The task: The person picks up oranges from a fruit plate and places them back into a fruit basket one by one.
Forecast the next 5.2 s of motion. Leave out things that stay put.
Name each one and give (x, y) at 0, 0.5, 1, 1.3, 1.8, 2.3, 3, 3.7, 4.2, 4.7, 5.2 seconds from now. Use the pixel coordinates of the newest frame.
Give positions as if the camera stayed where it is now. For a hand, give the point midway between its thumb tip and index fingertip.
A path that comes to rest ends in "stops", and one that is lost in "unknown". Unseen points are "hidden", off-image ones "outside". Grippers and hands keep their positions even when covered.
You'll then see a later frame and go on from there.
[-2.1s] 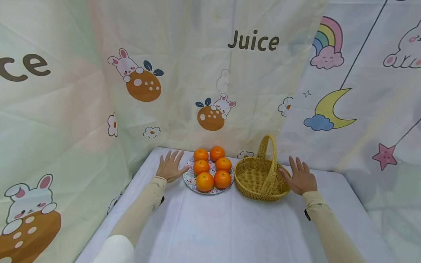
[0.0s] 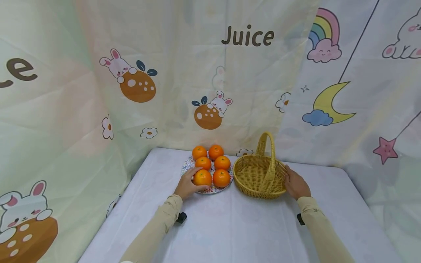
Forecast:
orange: (203, 179) (214, 169) (238, 166) (247, 170) (249, 173) (251, 177) (252, 178) (251, 180) stops
left hand: (207, 178) (218, 167) (244, 166) (252, 169) (254, 172) (257, 177) (257, 178) (256, 179) (251, 174) (232, 170) (227, 175)

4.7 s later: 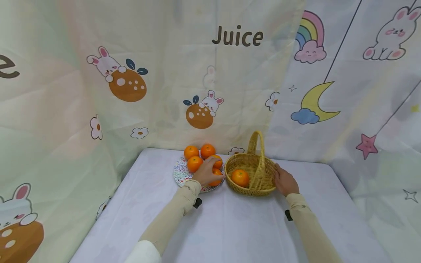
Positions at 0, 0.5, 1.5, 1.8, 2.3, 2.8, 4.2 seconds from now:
orange: (215, 178) (213, 176) (215, 175) (217, 171) (230, 166) (250, 166) (264, 179)
left hand: (224, 169) (219, 173) (220, 174) (222, 170) (236, 165) (254, 164) (267, 180)

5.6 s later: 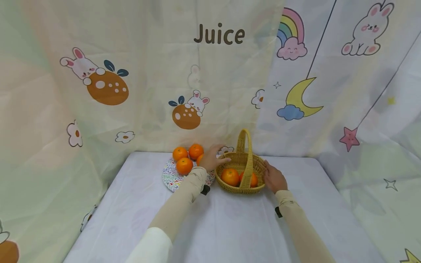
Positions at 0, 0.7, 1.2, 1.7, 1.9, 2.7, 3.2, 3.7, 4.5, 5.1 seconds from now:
orange: (184, 167) (184, 167) (184, 167) (186, 166) (186, 165) (185, 164) (189, 158) (202, 153) (230, 156) (229, 156)
left hand: (230, 153) (194, 151) (189, 156) (189, 161) (189, 162) (189, 161) (193, 155) (207, 150) (236, 154) (234, 154)

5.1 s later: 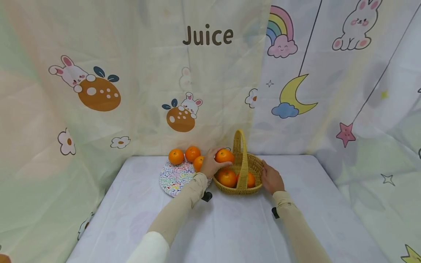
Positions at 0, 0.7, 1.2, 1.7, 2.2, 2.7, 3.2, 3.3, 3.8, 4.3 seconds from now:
left hand: (230, 155) (230, 157) (231, 159) (228, 158) (227, 158) (223, 157) (214, 156) (211, 156) (203, 158) (204, 159)

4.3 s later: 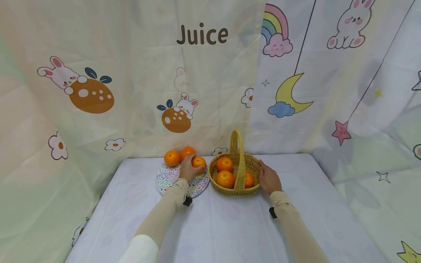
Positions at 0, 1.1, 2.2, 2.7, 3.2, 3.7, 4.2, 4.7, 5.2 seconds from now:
orange: (199, 164) (200, 165) (205, 156) (219, 156) (228, 157) (236, 156) (241, 157) (246, 157) (247, 160)
left hand: (201, 160) (201, 164) (207, 155) (221, 155) (231, 155) (238, 156) (243, 156) (249, 157) (249, 160)

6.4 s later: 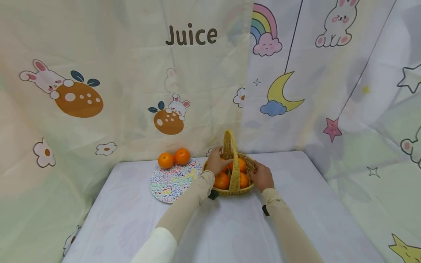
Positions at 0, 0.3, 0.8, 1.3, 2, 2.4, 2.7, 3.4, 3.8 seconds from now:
left hand: (230, 153) (222, 152) (202, 152) (179, 155) (169, 157) (165, 159) stops

